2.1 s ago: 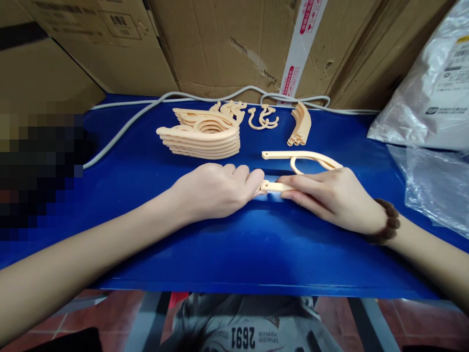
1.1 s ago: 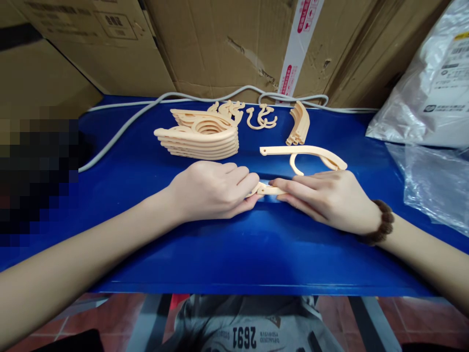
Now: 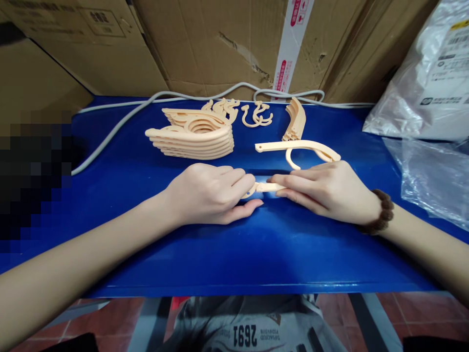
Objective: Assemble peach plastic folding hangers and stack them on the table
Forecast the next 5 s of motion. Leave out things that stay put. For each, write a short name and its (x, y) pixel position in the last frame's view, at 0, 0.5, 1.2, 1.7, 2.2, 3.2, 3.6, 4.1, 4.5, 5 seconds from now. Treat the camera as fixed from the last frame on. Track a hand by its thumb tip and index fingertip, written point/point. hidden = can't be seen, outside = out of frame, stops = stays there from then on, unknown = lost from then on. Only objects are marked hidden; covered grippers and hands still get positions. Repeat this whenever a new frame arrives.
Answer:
peach plastic folding hanger: (298, 162) (298, 165) (295, 164) (286, 167) (284, 174) (288, 178) stops
peach hanger extension piece: (250, 191) (247, 190) hidden hidden hidden (257, 155) (265, 169) (266, 177) (266, 180) (270, 187)
left hand: (260, 199)/(236, 195) (262, 190)/(239, 190) (263, 191)/(252, 187) (257, 185)/(246, 183) (259, 190)/(245, 188) (245, 186)/(261, 189) (248, 182)/(254, 182) (245, 183)/(254, 183) (257, 200)/(251, 191) (256, 200)/(252, 196)
right hand: (283, 193)/(270, 180) (282, 191)/(273, 182) (281, 196)/(264, 179) (295, 170)/(296, 169) (289, 173)/(287, 173) (298, 164)/(297, 161) (301, 162)/(302, 160) stops

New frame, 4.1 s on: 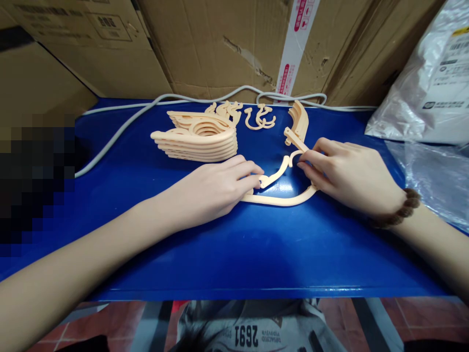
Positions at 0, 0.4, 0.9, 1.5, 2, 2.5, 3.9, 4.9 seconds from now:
peach plastic folding hanger: (292, 180) (291, 179) (292, 182) (285, 186) (280, 196) (277, 199) (257, 192) (256, 191)
peach hanger extension piece: (270, 180) (269, 183) (273, 190) (277, 196) (275, 208) (267, 191) hidden hidden
peach hanger extension piece: hidden hidden hidden hidden hidden hidden (225, 110) (211, 100)
left hand: (249, 186)/(257, 186) (260, 203)/(254, 194) (259, 203)/(255, 199) (256, 190)/(256, 184) (256, 188)/(259, 183) (253, 182)/(261, 171) (259, 181)/(266, 180) (256, 180)/(263, 180)
right hand: (303, 165)/(305, 164) (303, 163)/(310, 164) (302, 165)/(306, 165) (292, 182)/(289, 177) (286, 196)/(286, 192) (279, 209)/(285, 199) (234, 109)/(229, 107) (205, 82)/(209, 80)

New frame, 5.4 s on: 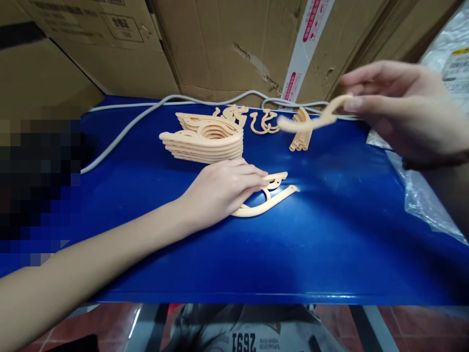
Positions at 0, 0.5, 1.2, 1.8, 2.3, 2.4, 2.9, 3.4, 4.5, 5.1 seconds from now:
peach plastic folding hanger: (264, 197) (262, 194) (262, 202) (265, 189) (266, 186) (265, 186) (265, 186) (265, 186) (258, 207) (260, 206)
peach hanger extension piece: (319, 119) (308, 169) (315, 181) (303, 179) (303, 184) (310, 188) (301, 192) (301, 194) (319, 240) (309, 232)
left hand: (263, 187)/(268, 188) (257, 183)/(267, 182) (275, 212)/(273, 204) (275, 208)/(268, 206) (275, 200)/(268, 200) (274, 201)/(270, 199) (274, 203)/(269, 202) (273, 203)/(270, 203) (267, 199)/(274, 196) (267, 196)/(272, 176)
right hand: (342, 104)/(330, 85) (302, 173)/(303, 184) (302, 187)/(308, 191) (303, 184)/(306, 187) (299, 190)/(305, 200) (296, 195)/(301, 201) (296, 200)/(293, 191) (296, 198)/(295, 188) (298, 268)/(295, 227) (288, 247)/(281, 228)

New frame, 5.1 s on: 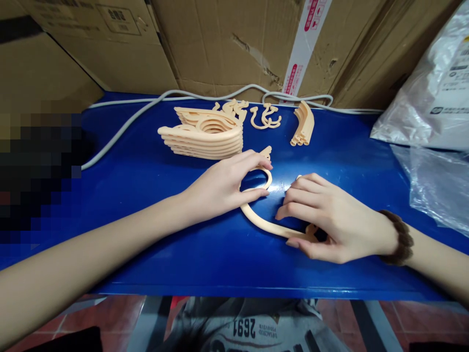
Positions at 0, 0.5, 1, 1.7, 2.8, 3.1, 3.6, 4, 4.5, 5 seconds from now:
peach plastic folding hanger: (260, 200) (263, 200) (264, 200) (266, 193) (276, 194) (282, 172) (278, 170) (228, 84) (204, 112) (206, 114)
peach hanger extension piece: (311, 227) (294, 205) (282, 213) (269, 200) (270, 203) (269, 184) (265, 181) hidden hidden hidden
left hand: (267, 191)/(272, 171) (268, 190)/(271, 180) (267, 189)/(271, 179) (251, 174)/(272, 178) (266, 209)/(281, 166) (263, 189)/(288, 150) (259, 185)/(288, 147) (218, 136)/(219, 24) (188, 132)/(204, 81) (196, 133)/(204, 88)
right hand: (288, 242)/(282, 223) (287, 250)/(294, 209) (288, 235)/(282, 218) (301, 198)/(282, 197) (295, 188)/(290, 168) (306, 170)/(308, 184) (317, 155)/(305, 179) (295, 195)/(286, 180) (289, 205)/(278, 182) (289, 205)/(278, 183)

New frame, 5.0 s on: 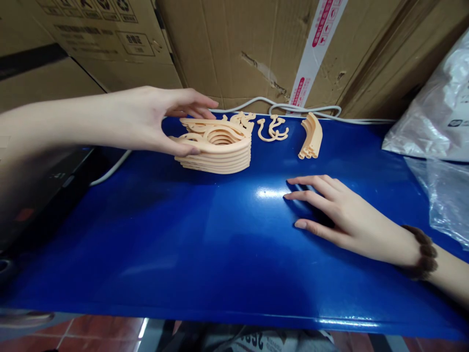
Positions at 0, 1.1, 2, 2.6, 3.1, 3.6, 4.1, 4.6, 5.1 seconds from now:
curved peach hanger arm: hidden hidden hidden hidden hidden (319, 136) (318, 137) (320, 129) (299, 209)
left hand: (205, 152)/(213, 106) (181, 160)/(175, 139) unknown
right hand: (299, 224)/(286, 200) (298, 225)/(285, 200) (298, 225)/(286, 200) (299, 226)/(286, 200) (299, 226)/(286, 201) (336, 164)/(331, 163) (313, 127)/(331, 124) (313, 126)/(323, 115) (287, 211)/(288, 169)

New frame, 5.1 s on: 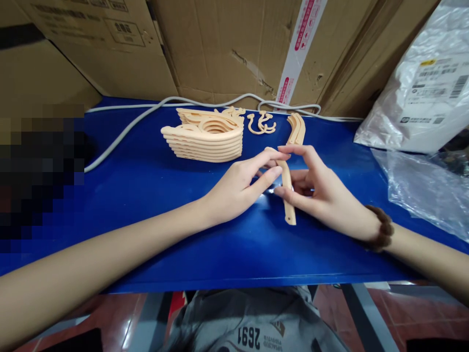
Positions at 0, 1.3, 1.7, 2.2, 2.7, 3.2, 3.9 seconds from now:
curved peach hanger arm: (287, 181) (267, 187) (256, 184) (242, 180) (243, 180) (254, 181) (257, 176)
peach plastic hanger hook: (251, 126) (257, 118) (301, 136) (307, 153) stops
left hand: (283, 170)/(294, 159) (282, 191)/(271, 183) (275, 182)/(263, 176) (266, 179)/(258, 179) (268, 183)/(259, 187) (275, 181)/(269, 179) (278, 183)/(278, 172)
right hand: (277, 186)/(277, 152) (257, 112)/(259, 113) (285, 143)/(286, 146) (290, 166)/(291, 167) (292, 169)/(294, 160) (297, 163)/(301, 158) (298, 165)/(298, 157)

